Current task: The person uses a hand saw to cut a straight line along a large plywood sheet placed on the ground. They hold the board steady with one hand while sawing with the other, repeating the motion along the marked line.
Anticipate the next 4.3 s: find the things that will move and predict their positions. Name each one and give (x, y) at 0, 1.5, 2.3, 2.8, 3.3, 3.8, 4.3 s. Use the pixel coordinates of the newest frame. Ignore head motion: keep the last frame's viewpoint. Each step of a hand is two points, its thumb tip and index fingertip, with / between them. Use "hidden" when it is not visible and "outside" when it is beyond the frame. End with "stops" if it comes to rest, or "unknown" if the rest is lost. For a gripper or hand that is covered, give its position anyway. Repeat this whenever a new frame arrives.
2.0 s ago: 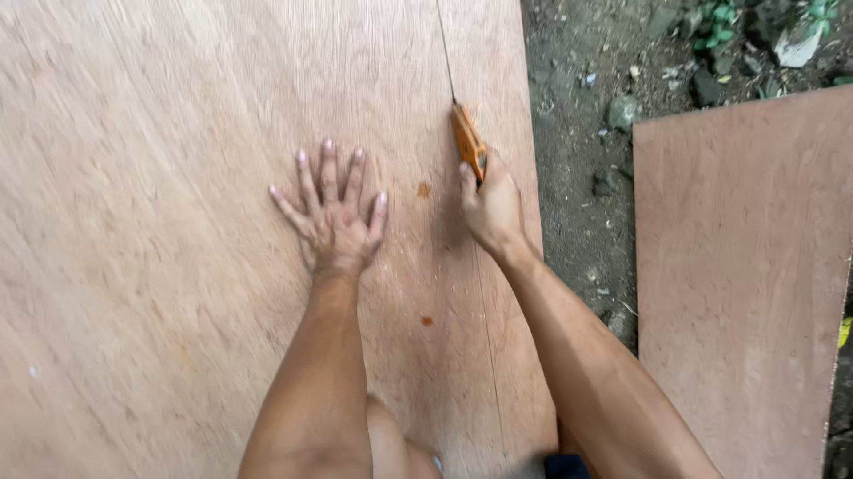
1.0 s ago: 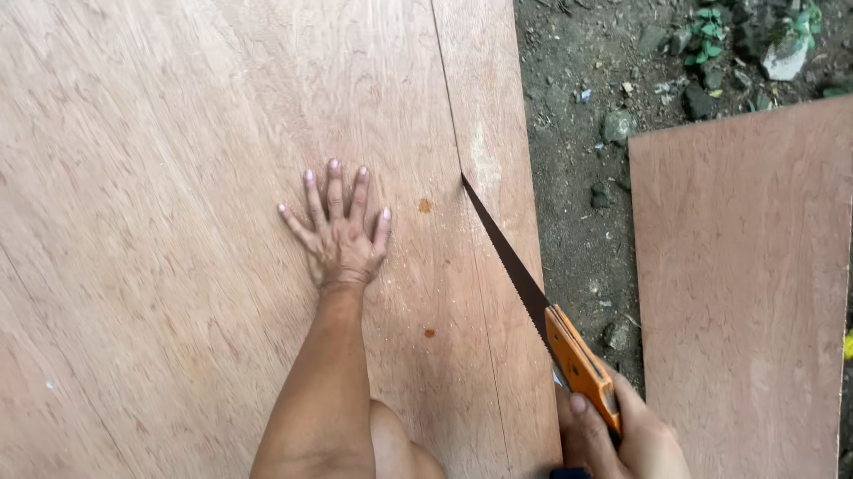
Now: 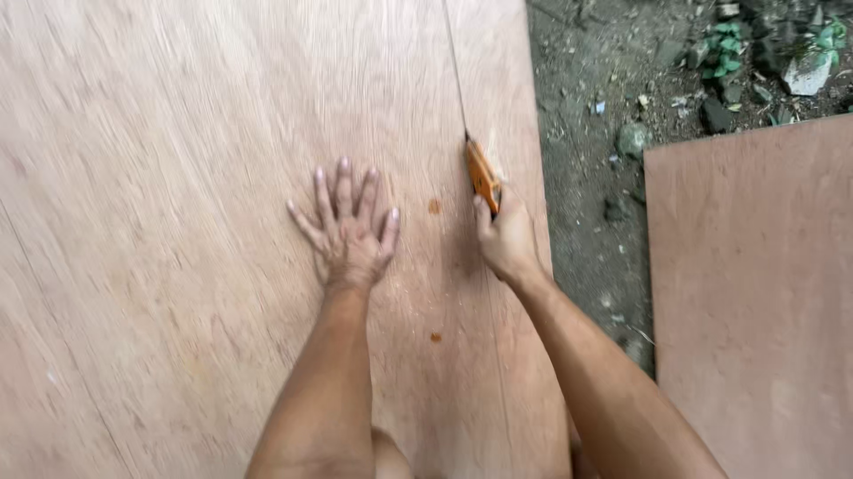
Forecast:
hand saw with orange handle: (482, 173) (488, 214) (544, 340) (484, 203) (517, 302) (485, 200) (476, 197)
right hand: (475, 196)/(481, 183) (498, 264)/(504, 248) (547, 372)/(556, 336) (486, 238)/(497, 211) (525, 353)/(537, 308) (483, 242)/(491, 225) (481, 227)/(490, 196)

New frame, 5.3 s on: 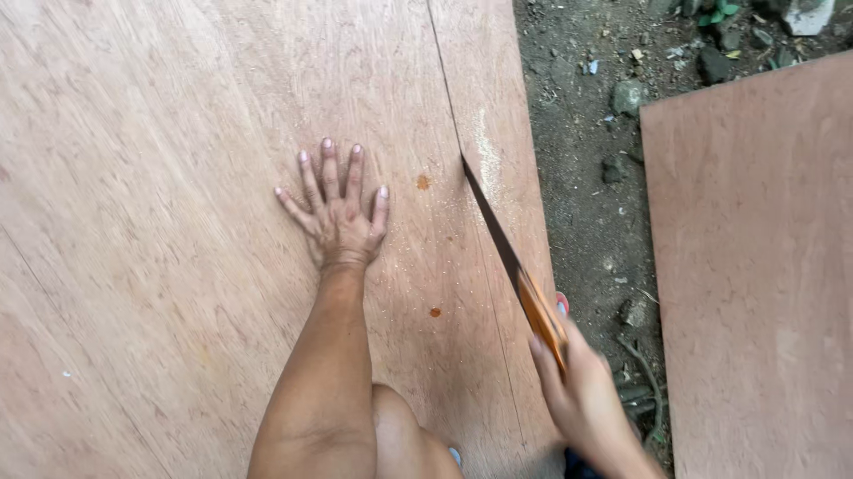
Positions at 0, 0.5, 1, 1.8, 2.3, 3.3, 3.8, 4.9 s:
hand saw with orange handle: (529, 295) (552, 322) (478, 181) (472, 164) (461, 151) (475, 181) stops
left hand: (386, 190)/(357, 145) (384, 188)/(355, 143) (386, 183)/(357, 137) (384, 184)/(353, 142) (388, 186)/(359, 142) (383, 182)/(355, 139) (383, 179)/(352, 137) (373, 175)/(343, 132)
right hand: (535, 333)/(544, 296) (569, 394)/(585, 356) (477, 204)/(483, 170) (476, 198)/(483, 175) (457, 166)/(467, 135) (527, 178)/(529, 156) (519, 173)/(531, 146) (484, 163)/(529, 132)

